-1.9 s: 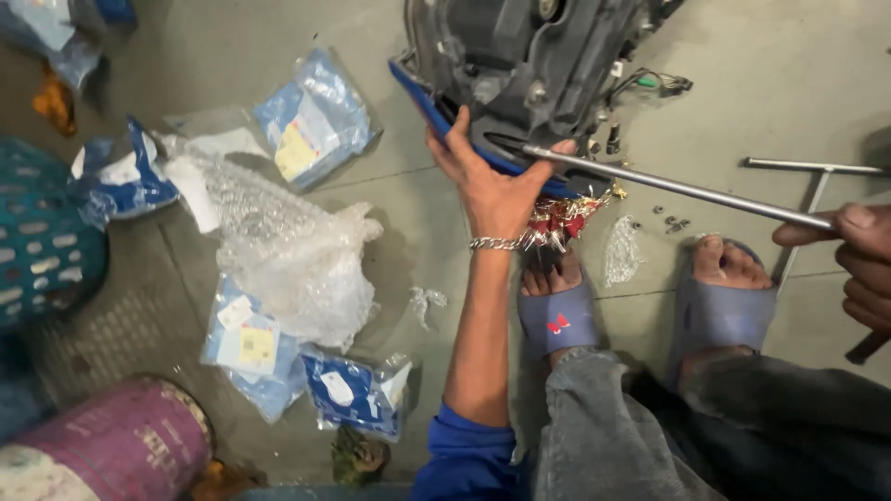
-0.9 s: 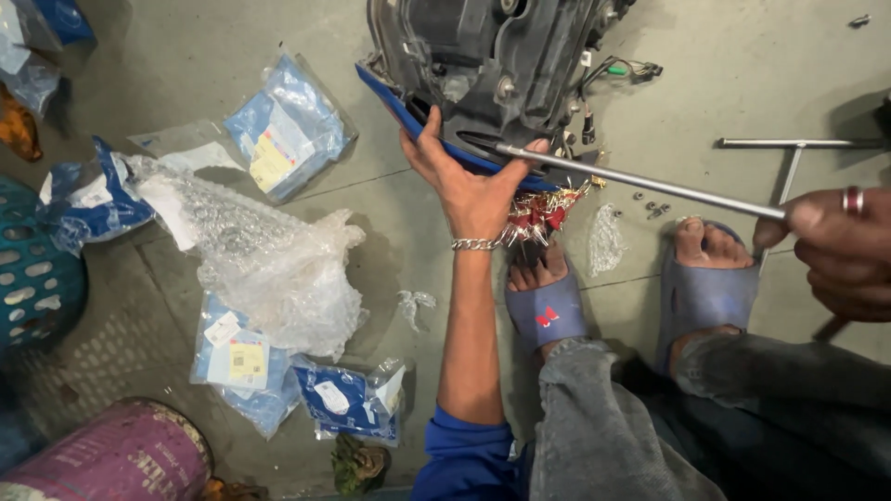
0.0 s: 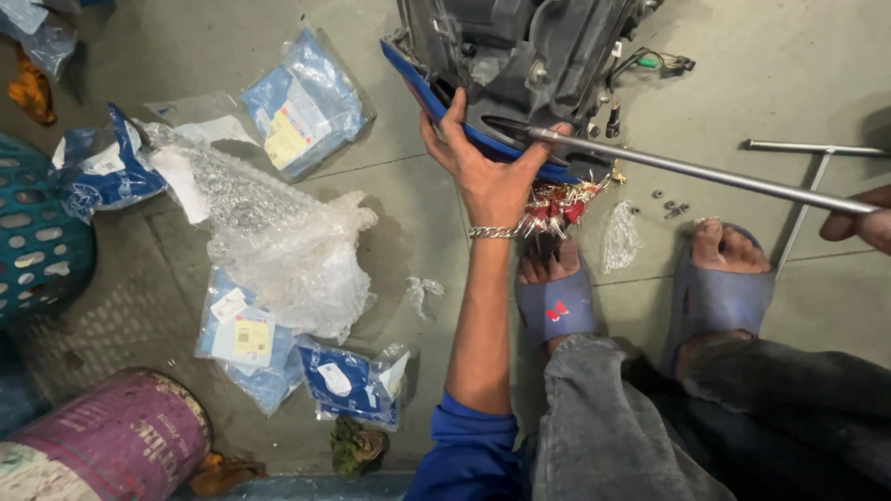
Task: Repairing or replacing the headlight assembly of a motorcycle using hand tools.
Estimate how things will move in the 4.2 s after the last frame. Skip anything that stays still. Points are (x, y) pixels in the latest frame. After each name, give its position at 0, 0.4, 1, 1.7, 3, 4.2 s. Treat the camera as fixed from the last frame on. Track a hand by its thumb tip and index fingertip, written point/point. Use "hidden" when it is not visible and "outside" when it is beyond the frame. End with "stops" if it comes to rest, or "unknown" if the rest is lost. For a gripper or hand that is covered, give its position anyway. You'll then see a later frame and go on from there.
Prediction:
long steel T-handle socket wrench: (724, 177) (709, 181) (671, 192) (762, 241) (663, 246) (668, 236)
black and blue motorcycle headlight assembly: (515, 50) (507, 58) (504, 36) (496, 52) (502, 82) (497, 81)
left hand: (561, 131)/(456, 89) (554, 131)/(451, 96) (528, 137)/(432, 105) (498, 144)/(429, 98) (517, 151)/(437, 96) (514, 146)/(428, 98)

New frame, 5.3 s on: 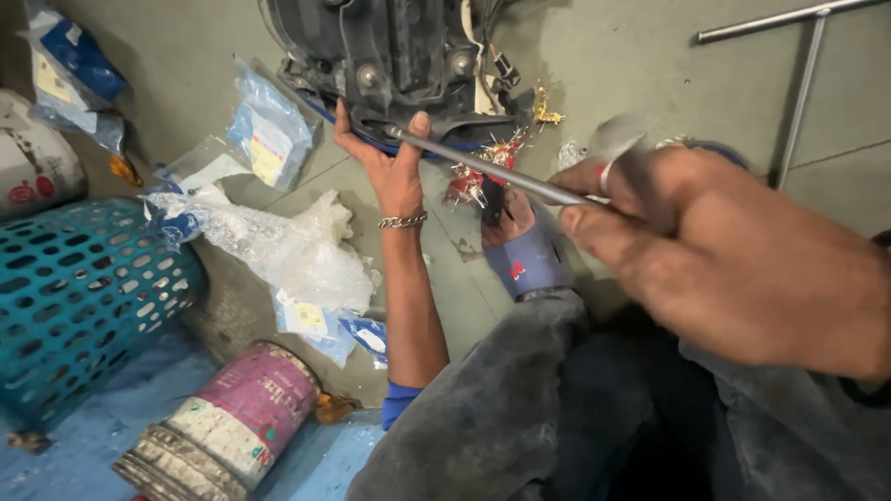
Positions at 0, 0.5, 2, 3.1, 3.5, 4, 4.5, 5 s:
long steel T-handle socket wrench: (529, 184) (604, 211) (698, 215) (680, 187) (675, 179) (684, 195) (695, 188) (695, 174)
black and blue motorcycle headlight assembly: (390, 56) (391, 55) (402, 68) (405, 62) (413, 54) (394, 84) (411, 105) (425, 97)
left hand: (422, 119)/(342, 98) (422, 121)/(342, 93) (426, 110)/(343, 90) (429, 104)/(344, 85) (438, 102)/(346, 83) (436, 109)/(344, 97) (439, 106)/(337, 96) (399, 113)/(392, 121)
right hand: (575, 222)/(565, 222) (684, 269)/(647, 243) (795, 263)/(758, 256) unknown

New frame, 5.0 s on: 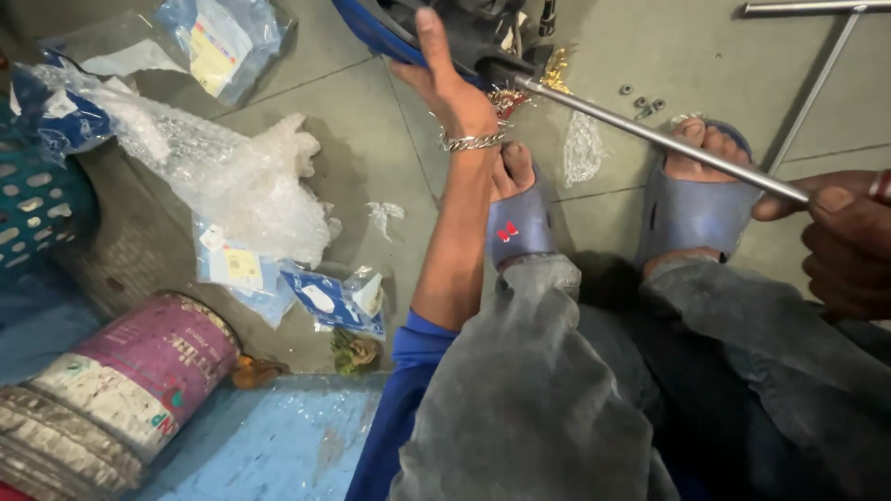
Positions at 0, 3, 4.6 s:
long steel T-handle socket wrench: (703, 156) (795, 136) (821, 94)
black and blue motorcycle headlight assembly: (445, 21) hidden outside
right hand: (814, 190)/(765, 223) (868, 163)/(854, 186) outside

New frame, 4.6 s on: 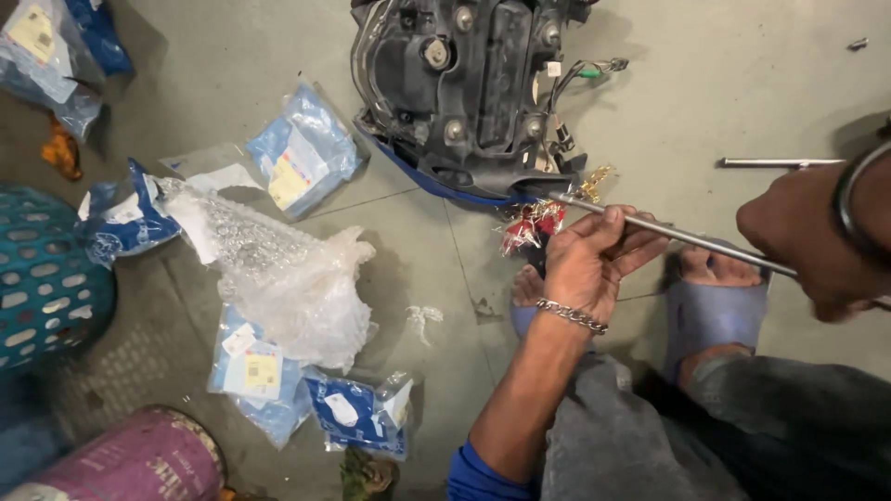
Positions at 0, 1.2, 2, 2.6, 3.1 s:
long steel T-handle socket wrench: (724, 249) (740, 296) (751, 304) (767, 289) (767, 288)
left hand: (615, 211)/(631, 215) (586, 205)/(598, 205) (584, 211)/(539, 195) (572, 202)/(527, 188) (579, 203)/(525, 191)
right hand: (828, 282)/(834, 270) (748, 319)/(753, 307) (731, 318)/(717, 297) (719, 301)/(712, 286) (716, 294)/(727, 272)

